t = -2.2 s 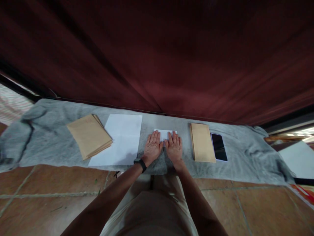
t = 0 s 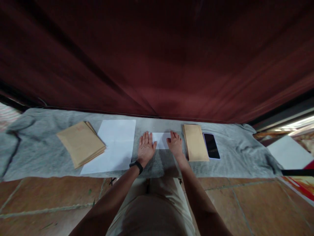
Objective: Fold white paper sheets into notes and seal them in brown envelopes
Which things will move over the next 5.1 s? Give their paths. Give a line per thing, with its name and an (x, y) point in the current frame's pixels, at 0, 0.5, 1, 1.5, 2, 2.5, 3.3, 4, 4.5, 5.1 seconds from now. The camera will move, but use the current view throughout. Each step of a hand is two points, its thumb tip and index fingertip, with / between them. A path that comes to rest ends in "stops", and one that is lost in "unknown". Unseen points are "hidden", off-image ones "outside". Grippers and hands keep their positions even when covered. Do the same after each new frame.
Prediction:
folded white paper: (160, 141) (160, 141) (161, 141) (160, 137) (160, 149) stops
left hand: (155, 142)/(151, 134) (155, 143)/(151, 134) (152, 141)/(147, 132) (150, 140)/(152, 140) (150, 157)/(158, 150) (152, 158)/(158, 149) (149, 159)/(157, 150) (157, 150)/(155, 140) stops
right hand: (170, 139)/(170, 132) (169, 135)/(168, 134) (168, 135)/(167, 134) (171, 141)/(169, 141) (174, 158)/(165, 155) (159, 150)/(158, 143) (160, 149)/(160, 141) (160, 149)/(161, 141) (163, 150)/(167, 141) (165, 150)/(169, 142)

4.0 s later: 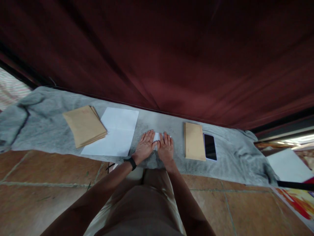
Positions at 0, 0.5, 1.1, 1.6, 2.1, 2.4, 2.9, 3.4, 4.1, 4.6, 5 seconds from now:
left hand: (156, 143)/(154, 134) (155, 143)/(154, 133) (154, 142)/(152, 133) (153, 142)/(150, 133) (147, 145)/(147, 137) (148, 142)/(146, 138) (148, 141)/(147, 144) (148, 141)/(146, 141) stops
right hand: (159, 143)/(160, 135) (161, 144)/(166, 136) (163, 144)/(168, 136) (161, 146)/(165, 138) (162, 147)/(167, 139) (162, 147)/(167, 139) (163, 147)/(167, 139) (156, 148)/(158, 139) (158, 150)/(158, 142) (162, 151)/(165, 142) (161, 150)/(162, 142)

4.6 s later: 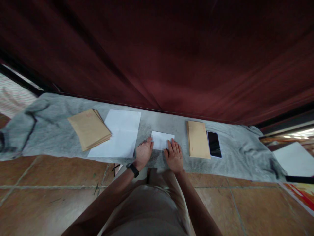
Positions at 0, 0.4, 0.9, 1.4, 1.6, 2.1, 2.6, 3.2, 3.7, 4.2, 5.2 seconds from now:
left hand: (152, 143)/(151, 141) (152, 143)/(151, 140) (151, 143)/(152, 140) (151, 149)/(154, 142) (151, 148)/(154, 142) (151, 147)/(153, 142) (153, 149)/(158, 143) (156, 149)/(163, 141) (156, 149)/(162, 141) (158, 149)/(162, 140) (152, 144)/(151, 137)
right hand: (166, 150)/(168, 142) (165, 149)/(166, 141) (166, 149)/(167, 141) (166, 149)/(167, 141) (166, 149)/(167, 141) (165, 150)/(166, 142) (161, 152)/(161, 143) (163, 151)/(161, 142) (163, 145)/(163, 137) (163, 144)/(164, 136) (167, 146)/(170, 138)

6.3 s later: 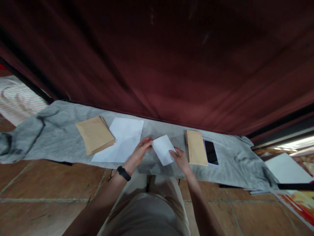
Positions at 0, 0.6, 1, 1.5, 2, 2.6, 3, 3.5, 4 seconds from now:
folded white paper: (164, 150) (156, 150) (158, 152) (159, 152) (160, 152) (163, 148) stops
brown envelope: (95, 134) (95, 134) (95, 133) (87, 133) (125, 135) (141, 142) (144, 145) (145, 147) (144, 154)
left hand: (152, 141)/(152, 140) (147, 146)/(148, 149) (98, 140)/(88, 141) (84, 139)/(76, 144) (126, 141)/(122, 147) (143, 151)/(138, 154) (146, 153)/(143, 152) (151, 167)/(150, 163) (145, 170)/(153, 144)
right hand: (170, 152)/(168, 155) (167, 155)/(166, 156) (170, 155)/(169, 155) (169, 155)/(169, 155) (172, 154)/(175, 150) (153, 151)/(151, 149) (154, 153)/(153, 150) (157, 152)/(155, 151) (157, 156)/(155, 155)

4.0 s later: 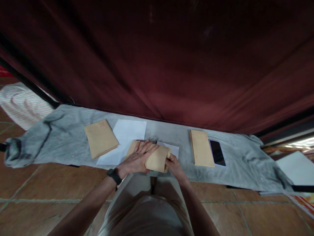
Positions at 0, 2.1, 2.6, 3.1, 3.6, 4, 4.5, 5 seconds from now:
brown envelope: (149, 156) (164, 176) (162, 170) (156, 163) (154, 162) (153, 163) (138, 153) (135, 151)
left hand: (150, 173)/(157, 146) (155, 181)/(170, 166) (156, 176)/(170, 164) (154, 169)/(166, 157) (158, 171)/(170, 159) (157, 171)/(170, 159) (142, 162)/(147, 143) (139, 160)/(144, 142)

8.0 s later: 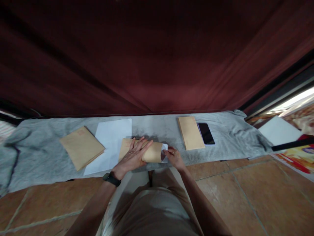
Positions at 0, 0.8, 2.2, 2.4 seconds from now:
folded white paper: (164, 152) (171, 143) hidden hidden
brown envelope: (141, 151) (153, 137) stops
left hand: (144, 161)/(152, 142) (149, 151)/(142, 141) (154, 153)/(151, 143) (153, 153)/(151, 144)
right hand: (164, 151)/(164, 156) (168, 145)/(165, 148) (162, 149)/(160, 153) (165, 151)/(162, 153)

